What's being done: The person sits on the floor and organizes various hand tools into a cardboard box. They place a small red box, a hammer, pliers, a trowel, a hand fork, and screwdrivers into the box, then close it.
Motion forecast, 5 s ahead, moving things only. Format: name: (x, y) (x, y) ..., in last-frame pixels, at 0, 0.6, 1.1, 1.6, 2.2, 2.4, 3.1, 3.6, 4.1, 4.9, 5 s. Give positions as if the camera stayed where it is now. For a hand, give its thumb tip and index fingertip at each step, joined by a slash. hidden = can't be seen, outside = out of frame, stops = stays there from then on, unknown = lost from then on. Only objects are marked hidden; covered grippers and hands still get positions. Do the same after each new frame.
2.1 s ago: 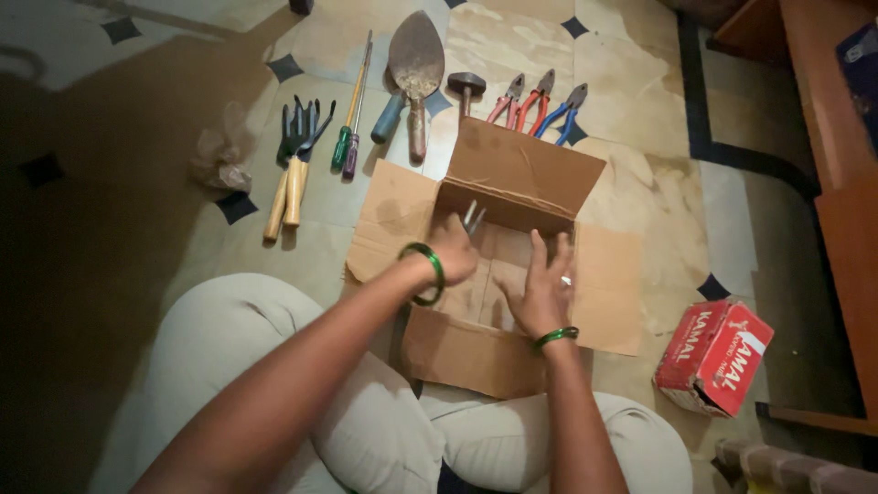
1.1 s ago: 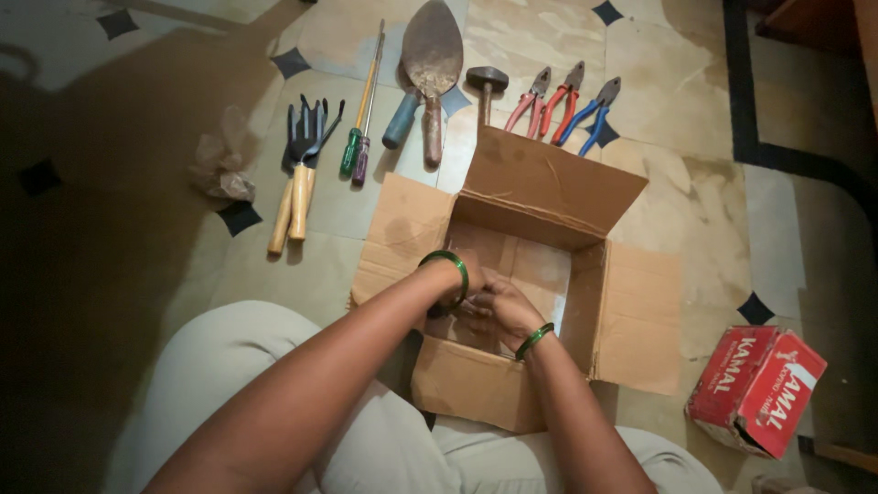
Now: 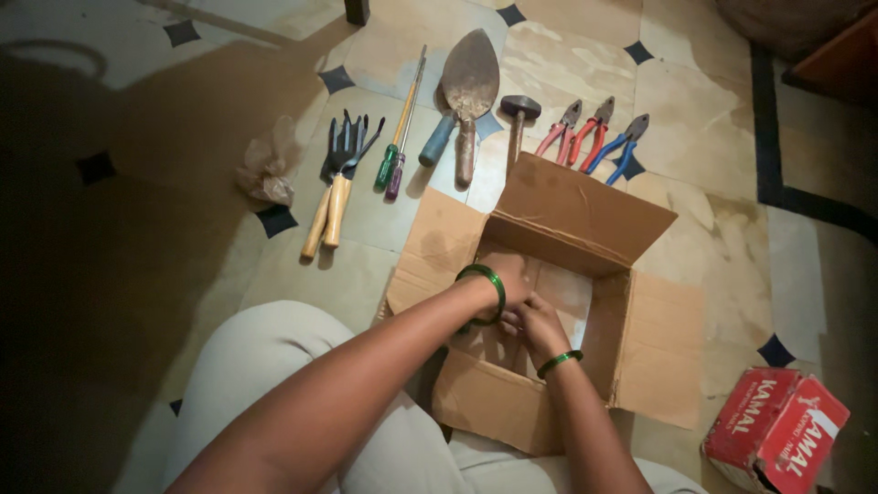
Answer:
wooden-handled hammer: (517, 130) (517, 130) (512, 119) (512, 127) (577, 43) (650, 108) (518, 283) (504, 287) (498, 293) stops
left hand: (528, 283)/(517, 279) (475, 170)/(465, 163) (501, 198)/(492, 197) (494, 225)/(490, 210) (505, 228)/(518, 205) (489, 245)/(513, 214) (502, 251)/(512, 209) (500, 260)/(516, 209) (497, 264)/(517, 205) (489, 241)/(504, 225) (488, 241)/(497, 229)
right hand: (513, 298)/(507, 291) (500, 187)/(505, 169) (489, 145)/(511, 131) (495, 159)/(521, 136) (571, 90)/(556, 112) (624, 182)/(609, 213) (515, 304)/(511, 323) (492, 314)/(492, 314) (484, 338)/(498, 309) (484, 333)/(484, 322) (481, 336)/(482, 332)

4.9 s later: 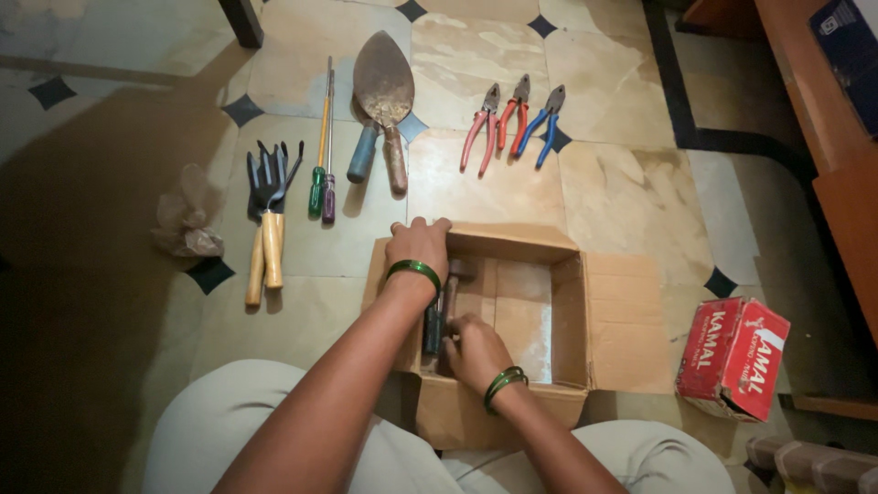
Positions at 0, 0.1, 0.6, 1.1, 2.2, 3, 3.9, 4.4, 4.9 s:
pink-handled pliers: (484, 123) (484, 123) (484, 123) (484, 123) (477, 123) (509, 166) (487, 305) (517, 295) (485, 306)
right hand: (448, 341)/(447, 329) (446, 344)/(446, 339) (463, 312)/(459, 294) (456, 171)/(480, 158) (449, 157)/(454, 146) (516, 205)/(506, 200) (475, 336)/(503, 322) (507, 317)/(514, 286) (460, 328)/(470, 305)

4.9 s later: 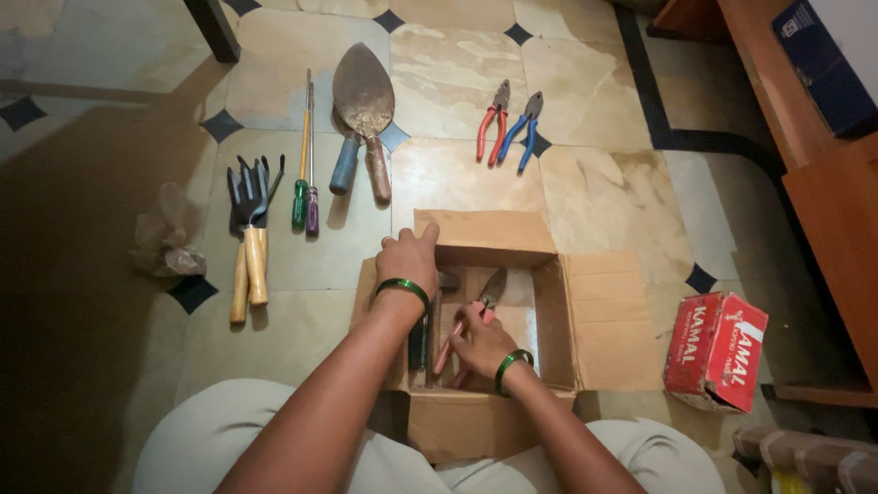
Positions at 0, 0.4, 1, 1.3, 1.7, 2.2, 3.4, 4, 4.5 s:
red-handled pliers: (494, 118) (494, 118) (494, 118) (494, 118) (494, 118) (494, 118) (474, 157) (512, 308) (504, 302)
right hand: (451, 337)/(460, 315) (451, 343)/(458, 325) (448, 342)/(467, 323) (463, 338)/(482, 308) (465, 321)/(493, 296) (483, 197)/(497, 189) (448, 179)/(480, 167) (520, 345)/(518, 309) (482, 322)/(482, 306)

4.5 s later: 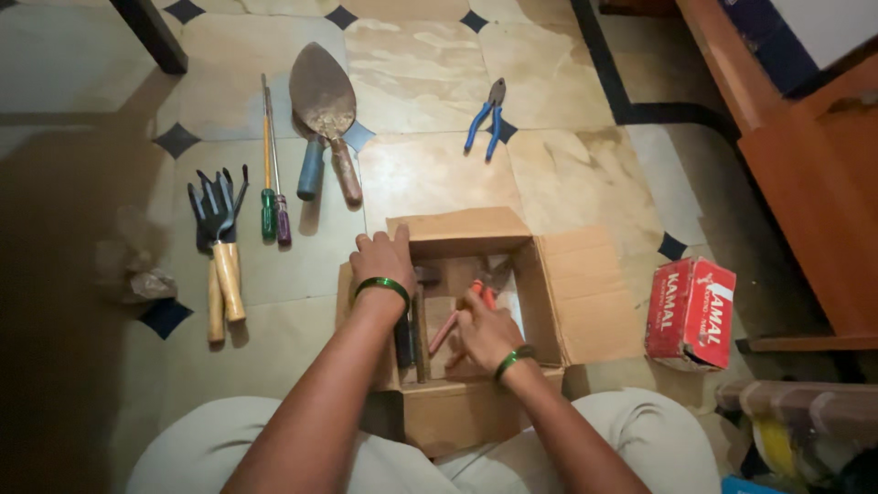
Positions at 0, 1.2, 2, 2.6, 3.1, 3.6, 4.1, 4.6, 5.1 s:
pink-handled pliers: (453, 327) (453, 327) (477, 311) (480, 304) stops
red-handled pliers: (483, 292) (455, 307) stops
left hand: (402, 263)/(400, 225) (403, 263)/(401, 224) (394, 259)/(396, 227) (394, 253)/(395, 247) stops
right hand: (463, 313)/(463, 298) (451, 321)/(466, 311) (451, 328)/(474, 309) (452, 331)/(461, 306) (452, 333)/(476, 322) stops

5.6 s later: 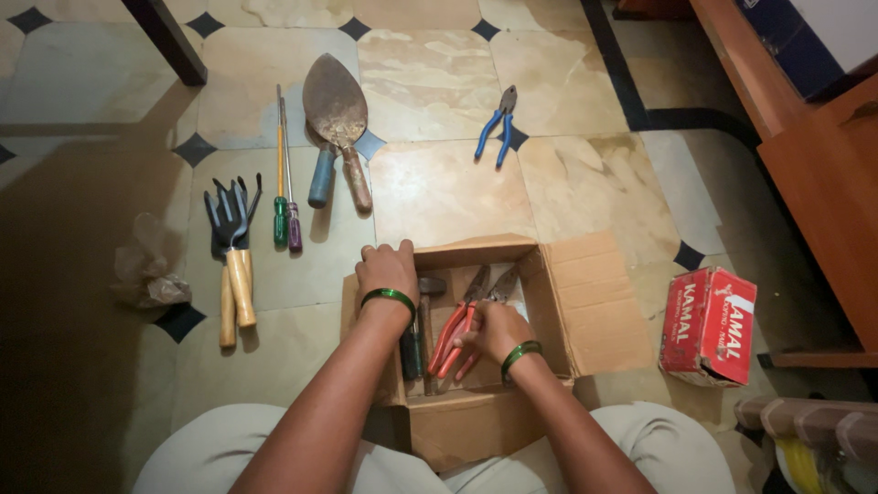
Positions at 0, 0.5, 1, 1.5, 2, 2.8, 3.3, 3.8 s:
pink-handled pliers: (487, 313) (476, 334) stops
blue-handled pliers: (499, 121) (499, 121) (491, 119) (491, 122) (484, 158) (508, 315) (488, 321) (489, 319)
left hand: (402, 271)/(402, 255) (401, 271)/(404, 259) (402, 269)/(402, 259) (403, 270)/(402, 258) (403, 268)/(404, 256) (417, 284)/(407, 256) (408, 276)/(406, 250) (403, 272)/(402, 243)
right hand: (458, 343)/(479, 329) (501, 236)/(504, 231) (471, 172)/(476, 150) (468, 172)/(472, 167) (465, 189)/(504, 161) (489, 346)/(511, 319) (473, 343)/(486, 285) (460, 328)/(481, 295)

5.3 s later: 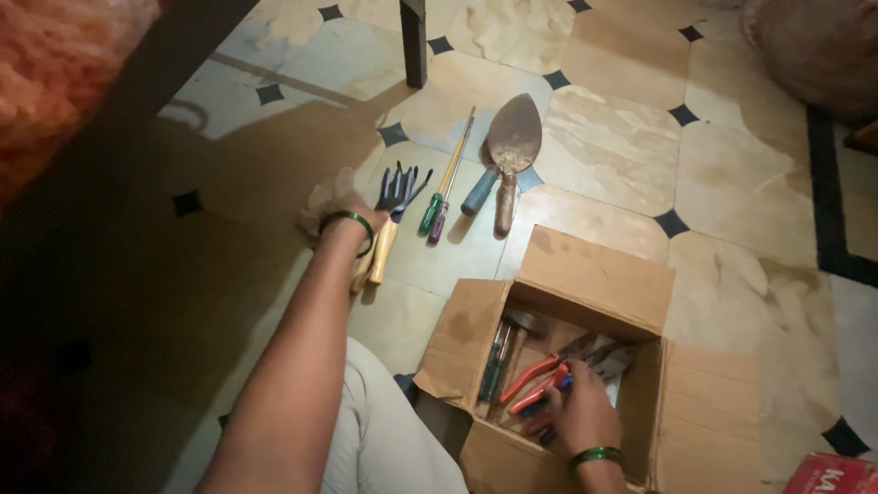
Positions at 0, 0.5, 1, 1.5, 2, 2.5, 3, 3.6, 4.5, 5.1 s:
blue-handled pliers: (573, 383) (603, 379) (584, 397) (617, 439) stops
wooden-handled claw cultivator: (380, 231) (393, 221) (411, 195) (599, 332) (598, 381) (569, 378) (576, 404) (576, 404) hidden hidden
wooden-handled hand fork: (391, 220) (396, 215) (412, 185) (597, 320) (525, 223) (546, 249) (566, 293) (552, 290) (572, 398) (626, 396)
small black wooden-handled trowel: (395, 224) (401, 218) (419, 188) (611, 325) (537, 238) (557, 261) (579, 303) (632, 381) (549, 372) (564, 386)
left hand: (395, 218)/(368, 212) (401, 250)/(368, 225) (420, 218)/(407, 217) (601, 368)/(596, 348) (544, 262)/(535, 264) (558, 286)/(553, 286) (580, 337)/(577, 335) (577, 321)/(570, 329) (597, 415)/(600, 420) (585, 405)/(590, 395)
right hand: (550, 388)/(569, 360) (546, 385)/(567, 361) (547, 382)/(567, 366) (612, 348)/(593, 343) (605, 417)/(616, 399) (571, 407)/(583, 388) (601, 359)/(587, 356) (629, 382)/(617, 394) (575, 384)/(569, 375) (630, 404)/(630, 394)

